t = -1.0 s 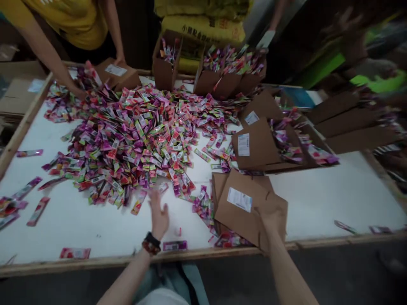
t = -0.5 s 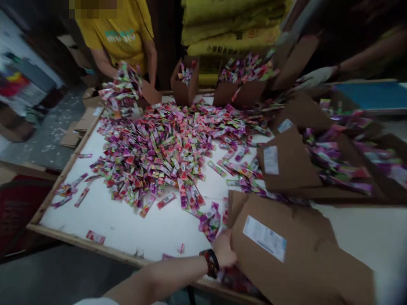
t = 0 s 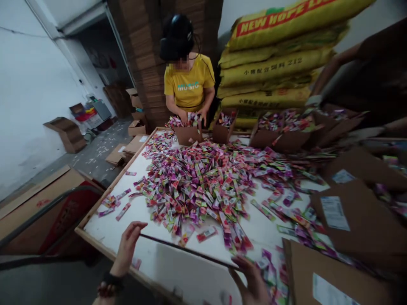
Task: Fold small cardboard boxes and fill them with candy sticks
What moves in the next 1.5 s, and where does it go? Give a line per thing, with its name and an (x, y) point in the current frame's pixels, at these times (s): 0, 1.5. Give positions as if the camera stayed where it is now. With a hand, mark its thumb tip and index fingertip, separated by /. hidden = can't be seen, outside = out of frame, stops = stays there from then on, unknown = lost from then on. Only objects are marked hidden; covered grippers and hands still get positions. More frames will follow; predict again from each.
small brown cardboard box: (188, 267) (162, 241)
left hand: (141, 225)/(144, 224) (156, 232)/(157, 207)
right hand: (234, 269)/(240, 260) (150, 287)/(150, 239)

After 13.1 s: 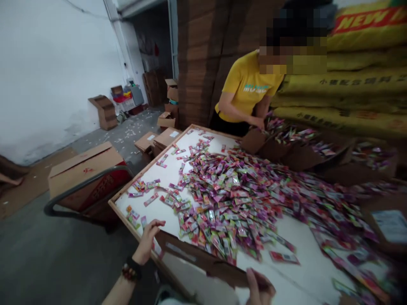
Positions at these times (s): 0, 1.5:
small brown cardboard box: (200, 267) (206, 275)
left hand: (161, 224)/(164, 223) outside/(214, 257)
right hand: (250, 268)/(254, 264) outside/(210, 268)

